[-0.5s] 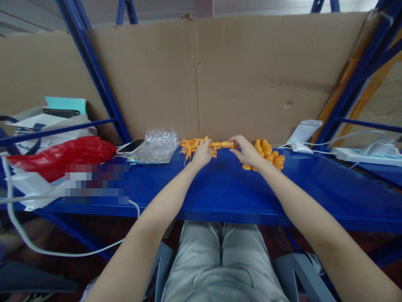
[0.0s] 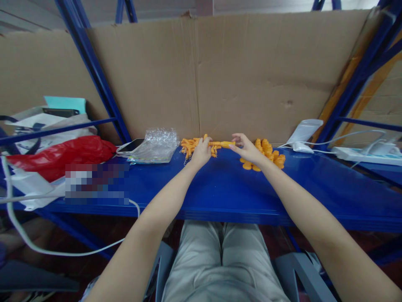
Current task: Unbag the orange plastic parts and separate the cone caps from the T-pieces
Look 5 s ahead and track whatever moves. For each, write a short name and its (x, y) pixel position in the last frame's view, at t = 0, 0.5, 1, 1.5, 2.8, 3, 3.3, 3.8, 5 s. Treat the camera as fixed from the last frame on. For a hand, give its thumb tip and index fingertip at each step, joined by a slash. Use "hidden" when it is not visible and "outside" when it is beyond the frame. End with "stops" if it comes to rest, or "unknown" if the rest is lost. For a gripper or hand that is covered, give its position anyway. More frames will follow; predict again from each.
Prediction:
orange cone cap: (229, 144) (234, 148) (240, 147) (239, 160) stops
left hand: (208, 146)/(213, 141) (208, 148)/(213, 143) (204, 147)/(208, 142) (206, 147)/(209, 142) (211, 148)/(215, 139) (211, 149)/(215, 140) (213, 150)/(216, 141) (253, 172)/(245, 151) (244, 169)/(235, 151)
right hand: (228, 144)/(229, 137) (235, 152)/(230, 146) (236, 148)/(233, 141) (236, 155)/(237, 153) (222, 149)/(221, 150) (219, 151)/(218, 151) (217, 152)/(217, 151) unknown

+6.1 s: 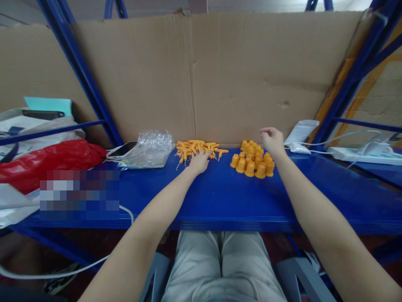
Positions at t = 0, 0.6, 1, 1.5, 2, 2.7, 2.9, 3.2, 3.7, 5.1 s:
orange cone cap: (235, 160) (235, 160) (235, 160) (235, 160) (235, 160) (235, 160) (235, 160) (235, 160) (235, 160) (242, 143)
orange T-handle corkscrew: hidden hidden (210, 151) (197, 134) (198, 136) (201, 135) (204, 144) (209, 145) (213, 147) (209, 146)
left hand: (208, 159)/(210, 151) (209, 152)/(210, 152) (207, 152)/(210, 150) (196, 133)/(200, 128) (196, 135)/(201, 132) (198, 135)/(200, 128) (202, 144)/(203, 137) (208, 144)/(206, 137) (213, 153)/(217, 141) (205, 150)/(207, 140)
right hand: (262, 133)/(259, 131) (254, 138)/(250, 138) (249, 141)/(243, 141) (248, 143)/(242, 142) (247, 143)/(241, 142) (243, 144)/(237, 143) (235, 148)/(230, 147) (226, 153)/(223, 152) (230, 150)/(227, 153) (237, 146)/(237, 141)

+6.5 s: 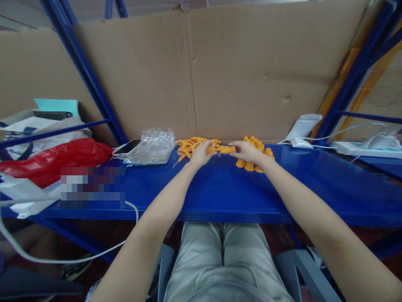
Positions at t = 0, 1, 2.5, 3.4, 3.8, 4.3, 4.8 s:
orange cone cap: (229, 150) (238, 146) (230, 147) stops
right hand: (231, 153)/(226, 146) (239, 149)/(236, 145) (232, 150)/(231, 144) (232, 151)/(232, 145) (232, 145)/(233, 150) (230, 150)/(232, 145) (230, 148)/(232, 144)

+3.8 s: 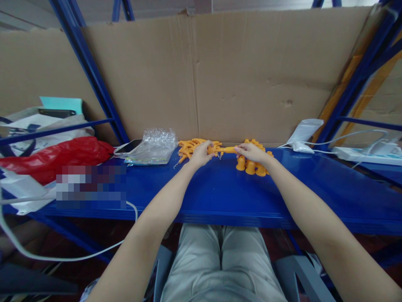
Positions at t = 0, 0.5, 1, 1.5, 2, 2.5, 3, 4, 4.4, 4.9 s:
left hand: (213, 154)/(213, 147) (213, 154)/(213, 147) (213, 153)/(212, 147) (214, 153)/(214, 147) (219, 156)/(218, 150) (221, 155)/(222, 150) (220, 153)/(218, 147) (217, 153)/(217, 147) stops
right hand: (233, 148)/(234, 153) (231, 152)/(233, 147) (231, 150)/(233, 147) (231, 149)/(235, 150) (235, 138)/(236, 146) (243, 136)/(241, 146) (234, 139)/(234, 140) (234, 137)/(238, 152) (235, 143)/(234, 145) (232, 151)/(232, 149)

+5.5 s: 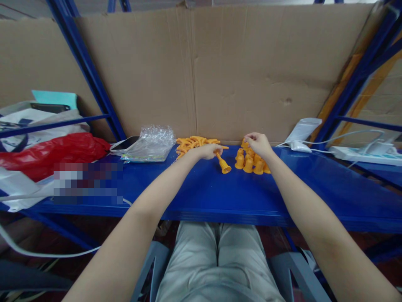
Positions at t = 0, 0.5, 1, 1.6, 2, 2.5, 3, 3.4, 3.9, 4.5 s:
orange cone cap: (224, 166) (231, 158) stops
orange T-handle corkscrew: (217, 153) (231, 152) (231, 152) (231, 152) (231, 152) (231, 152) (231, 152) hidden hidden hidden
orange T-handle corkscrew: (223, 148) (223, 148) (223, 148) (222, 147) (215, 132) (208, 145) (207, 149) (207, 149) (205, 149) (210, 151)
orange cone cap: (239, 162) (239, 162) (239, 162) (239, 162) (239, 160) (237, 159) (238, 154) (234, 150) (233, 151) (230, 150)
left hand: (212, 155)/(219, 156) (222, 152)/(229, 149) unknown
right hand: (244, 137)/(242, 139) (243, 138)/(242, 142) (238, 161)/(241, 158) (238, 161)/(242, 161) (237, 158)/(240, 158) (235, 156)/(239, 156) (234, 153)/(237, 150) (232, 152)/(227, 149) (229, 154)/(226, 150) (226, 153)/(223, 149)

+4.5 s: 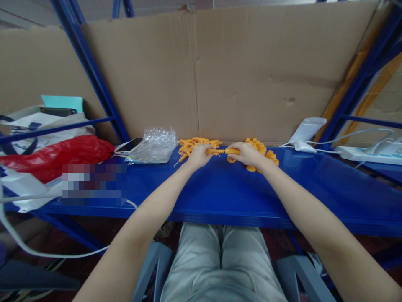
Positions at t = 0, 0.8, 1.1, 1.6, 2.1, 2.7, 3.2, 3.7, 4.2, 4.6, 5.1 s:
right hand: (229, 154)/(225, 150) (231, 155)/(227, 143) (230, 150)/(232, 147) (228, 149)/(231, 149) (230, 140)/(237, 156) (232, 137)/(238, 152) (231, 140)/(236, 152) (230, 144)/(235, 151) (230, 146)/(231, 146) (231, 145)/(233, 151) (231, 149)/(232, 152)

